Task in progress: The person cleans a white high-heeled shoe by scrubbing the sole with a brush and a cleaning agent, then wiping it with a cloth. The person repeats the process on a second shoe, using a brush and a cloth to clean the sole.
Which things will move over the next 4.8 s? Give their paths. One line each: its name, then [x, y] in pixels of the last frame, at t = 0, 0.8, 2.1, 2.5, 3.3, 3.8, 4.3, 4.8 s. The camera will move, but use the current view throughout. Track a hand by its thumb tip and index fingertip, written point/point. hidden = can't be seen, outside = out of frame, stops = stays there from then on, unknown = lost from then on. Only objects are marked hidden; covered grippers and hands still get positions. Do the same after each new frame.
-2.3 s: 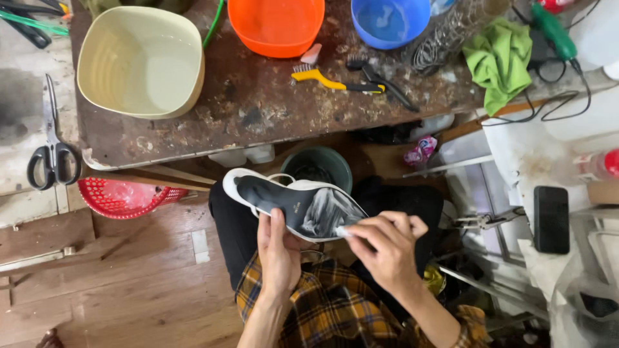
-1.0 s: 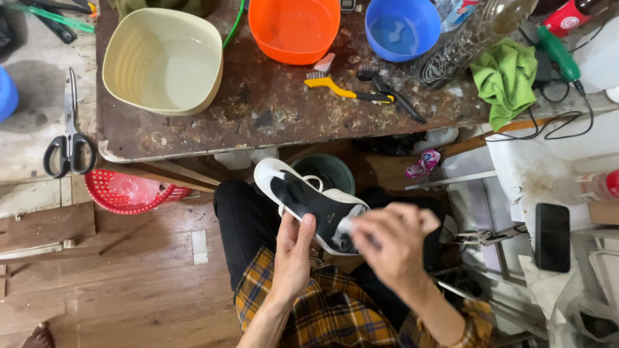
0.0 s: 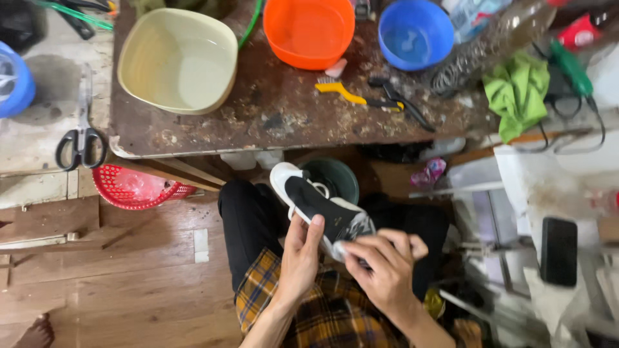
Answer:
white high-heeled shoe with black sole: [321, 210] [326, 211] [308, 210] [319, 212] [321, 212] [323, 212] stops
small white sponge piece: [339, 247] [354, 243] [369, 233] [370, 233] [350, 250] [344, 248] stops
left hand: [317, 217]/[325, 204] [324, 225]/[332, 204] [299, 218]/[302, 204] [309, 217]/[315, 204] [310, 216]/[319, 205] [313, 216]/[322, 210] [320, 218]/[327, 208] [323, 219]/[329, 210]
right hand: [346, 248]/[345, 247] [357, 243]/[359, 241] [374, 232]/[377, 236] [378, 234]/[380, 238] [359, 246]/[357, 250] [347, 248]/[350, 247] [342, 251]/[346, 250] [352, 239]/[355, 234]

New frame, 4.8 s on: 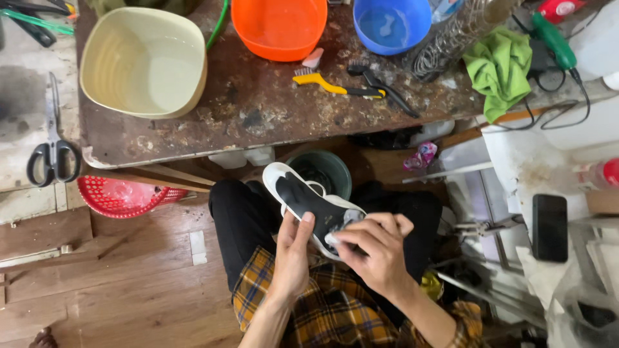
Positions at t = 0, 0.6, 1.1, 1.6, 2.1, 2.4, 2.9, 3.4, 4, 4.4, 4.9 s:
white high-heeled shoe with black sole: [312, 209] [295, 204] [299, 206] [293, 214] [268, 216] [271, 208] [275, 206] [291, 192] [311, 168] [322, 169] [322, 168]
small white sponge piece: [331, 239] [364, 235] [355, 215] [384, 118] [349, 75] stops
light green cloth: [499, 70] [499, 70] [499, 70] [499, 70] [499, 70] [494, 47] [496, 166] [538, 110] stops
brownish plastic bottle with red cap: [459, 35] [459, 35] [459, 35] [459, 35] [459, 35] [459, 35] [459, 35] [528, 21] [408, 215] [354, 229] [355, 229]
left hand: [309, 214]/[314, 204] [278, 206]/[282, 194] [290, 212]/[292, 197] [283, 212]/[286, 200] [256, 216]/[254, 202] [258, 209]/[258, 195] [269, 214]/[270, 200] [294, 203]/[288, 218] [314, 176]/[311, 172] [321, 173]/[320, 172] [321, 173]/[318, 173]
right hand: [339, 232]/[342, 227] [368, 234]/[371, 239] [358, 217]/[360, 220] [386, 123]/[390, 122] [487, 67]/[499, 55] [495, 55]/[511, 54] [503, 180]/[537, 172] [439, 37]/outside [378, 216]/[398, 204] [334, 230]/[350, 223] [336, 227]/[347, 221]

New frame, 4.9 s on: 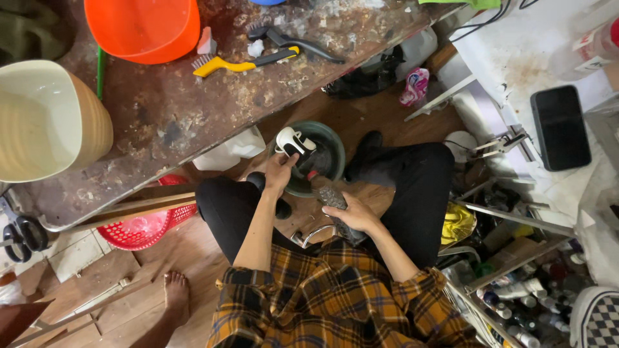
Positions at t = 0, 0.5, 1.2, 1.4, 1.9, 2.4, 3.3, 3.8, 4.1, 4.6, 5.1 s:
brownish plastic bottle with red cap: [336, 206] [340, 205] [342, 204] [338, 208] [341, 208] [337, 208] [339, 209] [342, 208] [344, 209] stops
right hand: [320, 208]/[337, 195] [323, 204]/[336, 196] [320, 203]/[340, 192] [319, 207]/[334, 197] [323, 209]/[335, 198] [319, 209]/[332, 200] [322, 210]/[335, 197] [325, 210]/[337, 197] [326, 210]/[339, 197] [324, 209]/[344, 196] [330, 213]/[354, 195]

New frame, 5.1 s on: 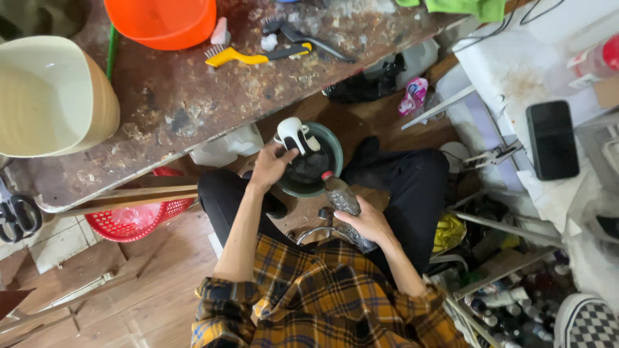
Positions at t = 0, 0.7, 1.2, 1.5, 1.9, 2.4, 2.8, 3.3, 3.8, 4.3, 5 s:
white high-heeled shoe with black sole: [298, 141] [309, 162] [305, 161] [303, 155] [295, 149] [293, 148] [306, 160] [295, 152] [295, 158] [289, 166] [283, 169]
light green cloth: [459, 7] [459, 7] [459, 7] outside [443, 136] [348, 180] [328, 182] [332, 169] [322, 183] [324, 178] [315, 203]
brownish plastic bottle with red cap: [348, 210] outside outside stops
left hand: [300, 151]/[297, 150] [310, 174]/[306, 173] [306, 173]/[304, 173] [304, 167]/[299, 168] [300, 162]/[295, 166] [298, 160]/[296, 166] [310, 172]/[308, 171] [303, 162]/[301, 159] [305, 171]/[304, 173] [297, 174]/[296, 170] [284, 176]/[282, 173]
right hand: [330, 211]/[353, 196] outside outside outside [446, 117]/[476, 97] [357, 172]/[360, 162] [339, 171]/[334, 168] [330, 180]/[331, 163] [319, 191]/[316, 176] [318, 193]/[322, 166] [318, 209]/[319, 193]

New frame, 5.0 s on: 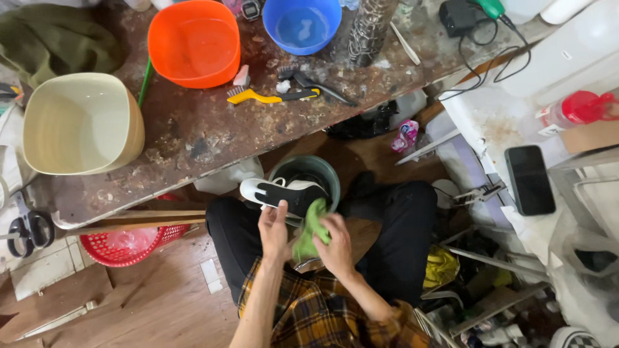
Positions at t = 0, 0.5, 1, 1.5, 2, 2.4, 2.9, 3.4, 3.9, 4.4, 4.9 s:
white high-heeled shoe with black sole: [283, 195] [289, 198] [287, 193] [280, 194] [277, 197] [287, 199] [289, 203] [285, 201] [287, 198] [299, 212] [308, 206]
light green cloth: [312, 230] [322, 231] [341, 215] [370, 212] [385, 215] [352, 208] [303, 245] [328, 225] [308, 231] [314, 236] [313, 242]
left hand: [285, 202]/[282, 199] [285, 203]/[285, 202] [284, 204]/[285, 204] [271, 195]/[272, 194] [260, 204]/[262, 203] [279, 207]/[279, 208] [275, 208]/[278, 210] [277, 206]/[282, 204] [293, 203]/[295, 197] [298, 211]/[304, 223] [310, 198]/[299, 210]
right hand: [315, 235]/[317, 220] [334, 232]/[334, 215] [348, 225]/[341, 207] [377, 220]/[380, 202] [399, 217]/[398, 203] [358, 209]/[358, 196] [312, 256]/[297, 236] [354, 240]/[322, 222] [311, 245]/[297, 231] [323, 246]/[308, 234] [317, 252]/[295, 250]

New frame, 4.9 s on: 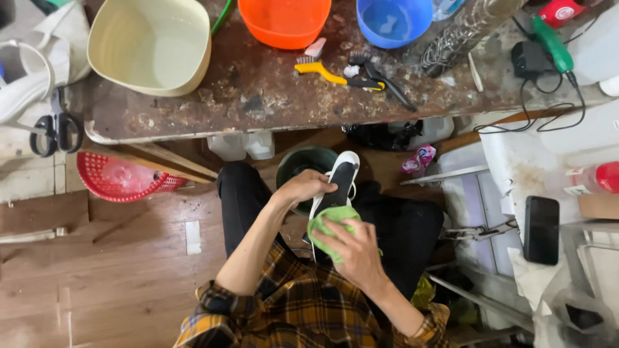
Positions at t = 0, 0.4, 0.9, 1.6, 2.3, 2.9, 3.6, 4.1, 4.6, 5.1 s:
white high-heeled shoe with black sole: [335, 193] [330, 188] [336, 193] [334, 201] [337, 204] [315, 183] [316, 191] [310, 189] [317, 199] [320, 210]
light green cloth: [333, 228] [361, 251] [343, 212] [348, 231] [344, 225] [365, 222] [359, 213] [370, 201] [370, 225] [362, 224]
left hand: [338, 186]/[325, 194] [328, 172]/[322, 184] [336, 195]/[346, 195] [330, 196]/[334, 207] [341, 194]/[320, 211] [298, 180]/[302, 194] [306, 187]/[314, 191] [293, 193]/[299, 194] [299, 190]/[300, 205] [314, 197]/[320, 205]
right hand: [333, 239]/[313, 231] [368, 261]/[357, 243] [353, 229]/[338, 215] [362, 247]/[347, 241] [354, 239]/[340, 231] [368, 226]/[374, 210] [362, 209]/[371, 200] [373, 194]/[381, 188] [373, 235]/[372, 211] [369, 234]/[359, 209]

